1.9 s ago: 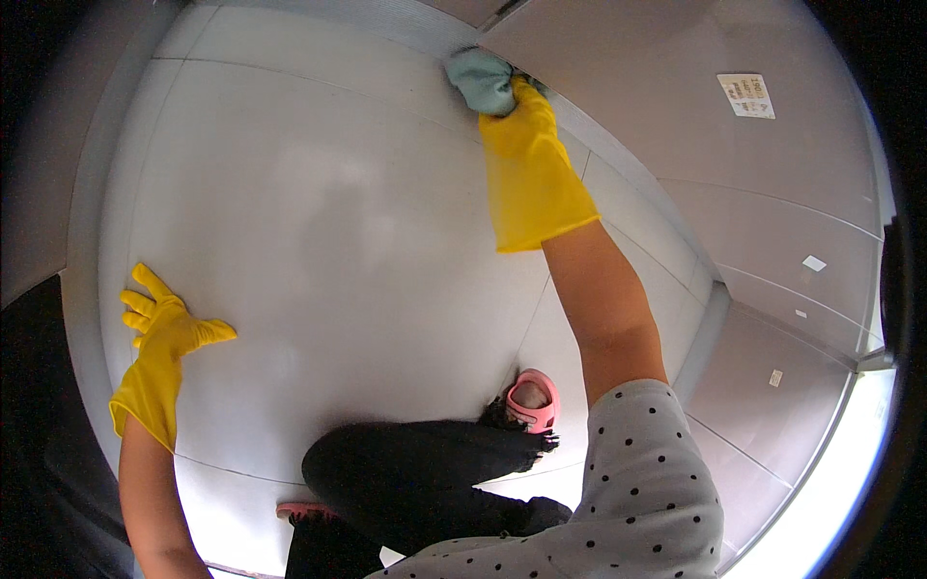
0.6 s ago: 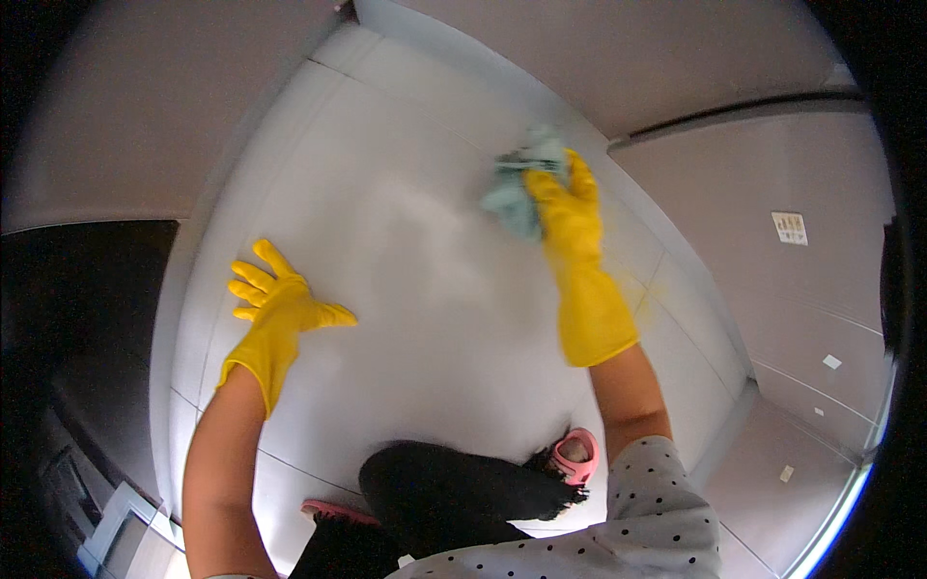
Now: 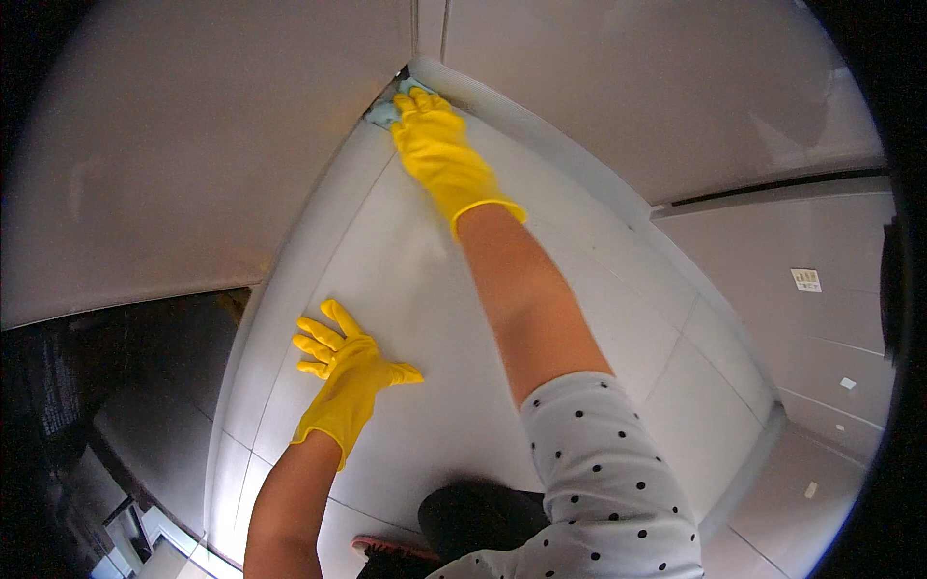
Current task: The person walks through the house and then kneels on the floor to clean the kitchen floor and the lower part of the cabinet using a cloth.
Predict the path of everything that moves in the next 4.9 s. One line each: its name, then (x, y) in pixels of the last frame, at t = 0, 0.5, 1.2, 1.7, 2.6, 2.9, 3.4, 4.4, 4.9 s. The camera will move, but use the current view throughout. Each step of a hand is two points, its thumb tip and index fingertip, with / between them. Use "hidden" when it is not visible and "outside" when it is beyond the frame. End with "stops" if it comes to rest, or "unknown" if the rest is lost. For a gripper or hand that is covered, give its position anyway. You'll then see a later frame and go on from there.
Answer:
blue-green cleaning cloth: (395, 104) (638, 241) (535, 210) (326, 261) (504, 277) (500, 253) (449, 389) (384, 418) (419, 238)
left hand: (432, 371)/(339, 301) (434, 364)/(345, 293) (425, 371)/(332, 301) (428, 367)/(338, 296) (426, 378)/(369, 326) (422, 417)/(393, 378) (428, 394)/(434, 379) (352, 415)/(345, 385) (276, 443)/(265, 420)
right hand: (413, 125)/(412, 98) (639, 251)/(643, 222) (538, 231)/(532, 205) (345, 272)/(324, 255) (517, 254)/(523, 232) (507, 278)/(507, 249) (457, 373)/(441, 353) (406, 424)/(388, 408) (411, 273)/(416, 271)

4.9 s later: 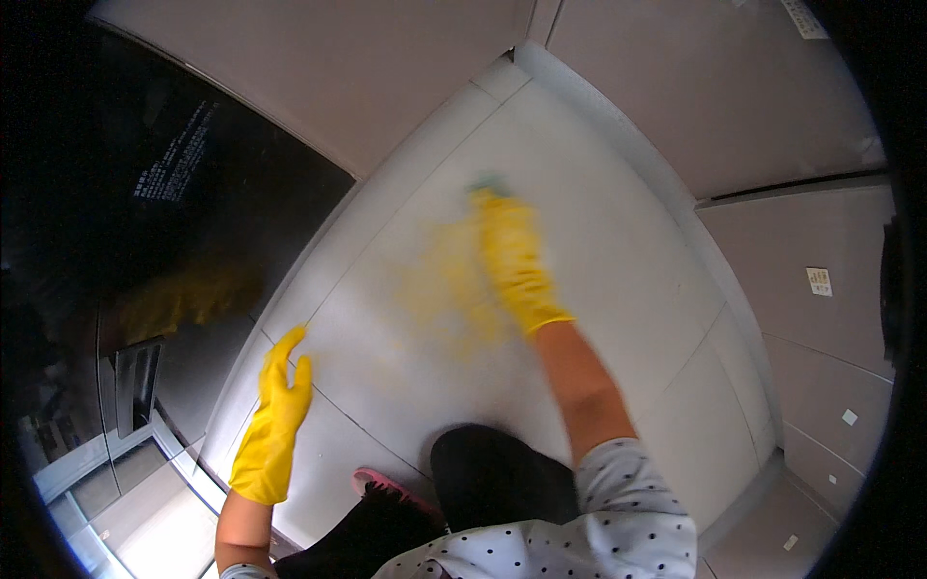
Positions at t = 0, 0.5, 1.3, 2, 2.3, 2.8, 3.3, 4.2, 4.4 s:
blue-green cleaning cloth: (490, 190) (477, 306) (438, 227) (420, 135) (549, 118) (464, 147) (578, 117) (647, 235) (629, 240)
left hand: (306, 358)/(302, 331) (327, 359)/(322, 330) (465, 384)/(482, 367) (498, 324)/(508, 292) (503, 320)/(515, 284) (508, 315)/(516, 282) (500, 310)/(511, 277) (496, 295)/(508, 261) (487, 292)/(498, 259)
right hand: (477, 218)/(480, 219) (482, 325)/(481, 315) (453, 249)/(457, 241) (405, 156)/(410, 154) (534, 132)/(538, 123) (458, 160)/(466, 155) (561, 138)/(570, 123) (646, 241)/(654, 234) (639, 241)/(644, 237)

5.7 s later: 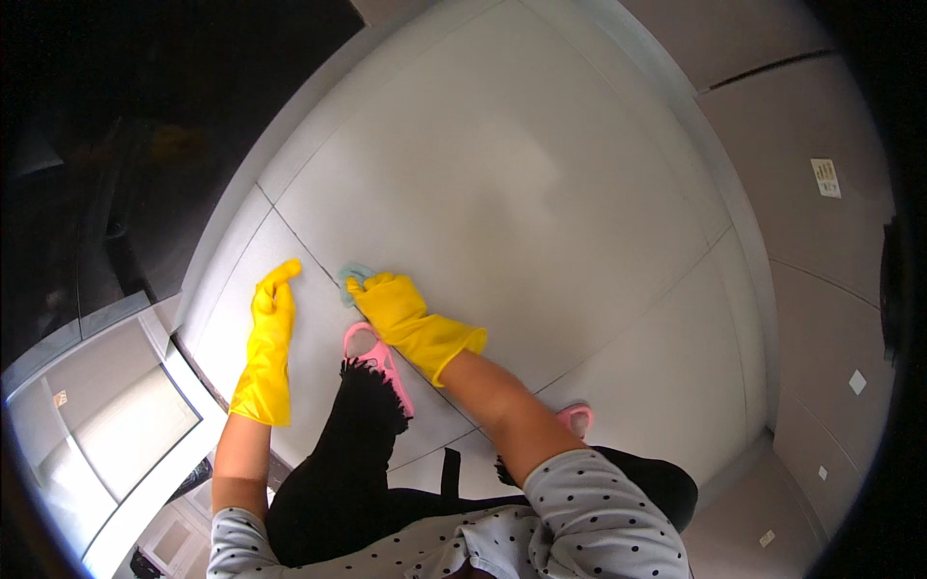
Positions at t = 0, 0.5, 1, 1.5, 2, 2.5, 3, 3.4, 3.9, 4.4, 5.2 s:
blue-green cleaning cloth: (353, 281) (542, 201) (612, 201) (545, 206) (519, 305) (560, 359) (518, 160) (611, 135) (569, 62) (693, 184) (655, 140)
left hand: (280, 281)/(289, 266) (274, 276)/(285, 262) (341, 223)/(353, 206) (340, 228)/(351, 210) (354, 217)/(366, 204) (412, 209)/(419, 180) (517, 233)/(486, 138) (523, 243)/(484, 144) stops
right hand: (367, 289)/(366, 276) (563, 238)/(557, 216) (592, 223)/(597, 220) (534, 227)/(537, 227) (531, 317)/(534, 304) (582, 363)/(571, 356) (531, 179)/(536, 166) (597, 153)/(600, 133) (575, 77)/(584, 63) (681, 179)/(693, 168) (651, 135)/(657, 124)

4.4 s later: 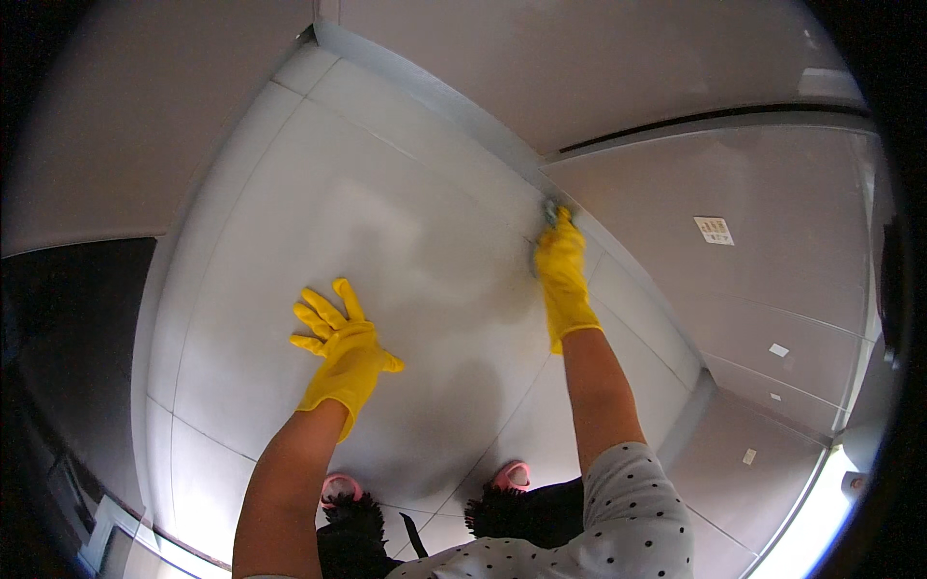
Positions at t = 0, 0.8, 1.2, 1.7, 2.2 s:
blue-green cleaning cloth: (550, 220) (499, 194) (539, 227) (549, 236) (520, 201)
right hand: (537, 221)/(547, 202) (494, 191)/(497, 173) (530, 215)/(535, 198) (548, 231)/(555, 215) (524, 205)/(525, 184)

